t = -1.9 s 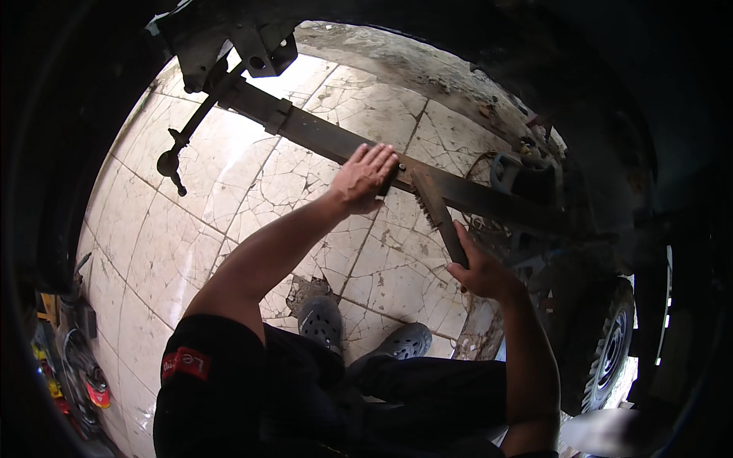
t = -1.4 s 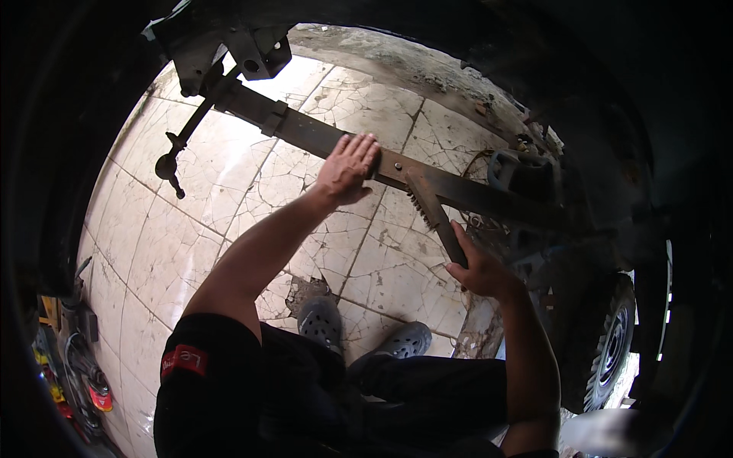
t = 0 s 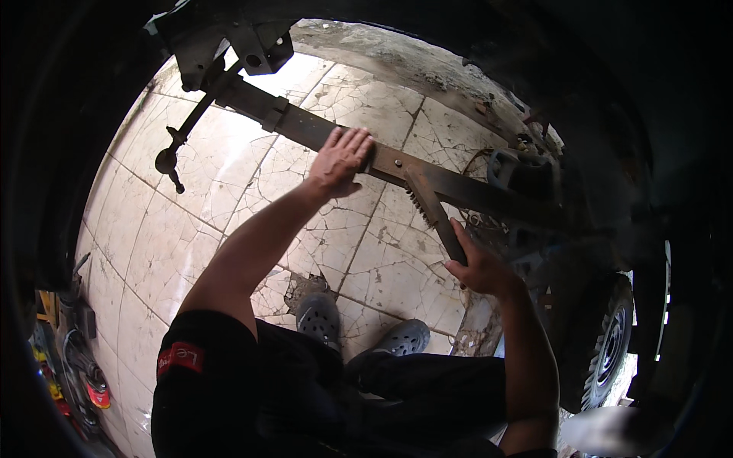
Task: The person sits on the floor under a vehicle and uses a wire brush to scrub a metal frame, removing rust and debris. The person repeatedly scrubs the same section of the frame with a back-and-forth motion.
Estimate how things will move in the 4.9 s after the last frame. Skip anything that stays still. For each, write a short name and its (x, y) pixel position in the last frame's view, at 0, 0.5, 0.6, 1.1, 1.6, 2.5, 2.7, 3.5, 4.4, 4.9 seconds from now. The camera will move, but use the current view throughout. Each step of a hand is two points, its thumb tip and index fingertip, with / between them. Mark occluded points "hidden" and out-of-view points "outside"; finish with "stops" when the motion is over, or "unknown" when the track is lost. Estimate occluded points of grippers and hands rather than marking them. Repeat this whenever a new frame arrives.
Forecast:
wooden-handled wire brush: (436, 213) (439, 216) (438, 217) (439, 216) (429, 216) (438, 247) (442, 252) (454, 250) (450, 257) (448, 256)
dark sanding pad: (365, 157) (349, 148) (331, 140) (332, 136) (318, 134) (346, 147) (367, 163) (388, 179) stops
left hand: (358, 184)/(369, 134) (348, 172)/(351, 122) (340, 165)/(338, 115) (331, 163)/(333, 114) (319, 161)/(326, 111) (346, 175)/(355, 127) (363, 189)/(373, 140) (389, 213)/(392, 153) (385, 211)/(395, 158) (384, 212)/(395, 160)
right hand: (449, 266)/(457, 222) (451, 265)/(459, 221) (452, 267)/(459, 224) (454, 261)/(459, 220) (451, 261)/(455, 222) (454, 270)/(458, 239) (461, 272)/(464, 242) (472, 274)/(474, 247) (466, 278)/(469, 250) (465, 279)/(468, 250)

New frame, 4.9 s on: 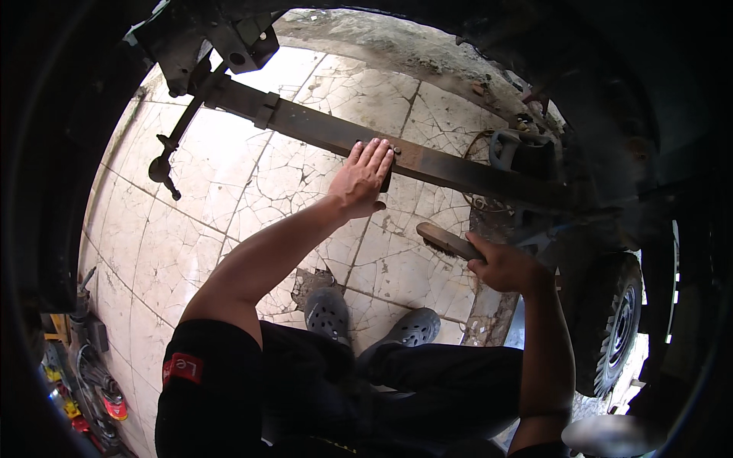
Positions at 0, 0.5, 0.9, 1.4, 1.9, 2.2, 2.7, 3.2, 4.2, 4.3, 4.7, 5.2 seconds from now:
wooden-handled wire brush: (450, 243) (448, 242) (449, 244) (451, 246) (445, 246) (450, 249) (446, 249) (436, 249) (430, 252) stops
dark sanding pad: (384, 173) (382, 171) (389, 172) (387, 169) (370, 155) (371, 161) (367, 166) (370, 166) (358, 157) (349, 148) (347, 149) (357, 154)
left hand: (382, 202)/(389, 148) (382, 193)/(386, 141) (382, 191)/(391, 142) (384, 190)/(390, 139) (369, 176)/(372, 125) (370, 184)/(370, 132) (368, 187)/(371, 137) (370, 188)/(371, 136) (365, 180)/(358, 135) (360, 169)/(349, 125) (357, 174)/(349, 126) (358, 181)/(354, 129)

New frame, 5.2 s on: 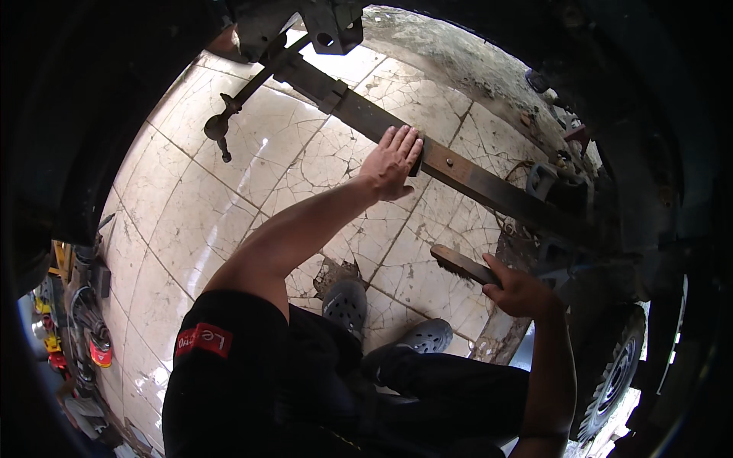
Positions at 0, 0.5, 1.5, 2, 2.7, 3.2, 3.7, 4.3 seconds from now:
wooden-handled wire brush: (465, 264) (464, 266) (463, 265) (464, 270) (468, 270) (471, 264) (485, 233) (450, 191)
dark sanding pad: (413, 158) (422, 156) (437, 171) (435, 164) (433, 173) (416, 157) (399, 162) (369, 158)
left hand: (409, 184)/(415, 135) (416, 186)/(426, 138) (429, 194)/(442, 147) (431, 191)/(440, 139) (425, 194)/(440, 144) (416, 179)/(422, 135) (401, 170)/(397, 145) (374, 152)/(357, 144)
right hand: (486, 288)/(489, 256) (484, 289)/(488, 257) (483, 289)/(487, 259) (483, 293)/(486, 263) (484, 293)/(488, 261) (487, 288)/(492, 256) (503, 262)/(512, 225) (452, 242)/(465, 203)

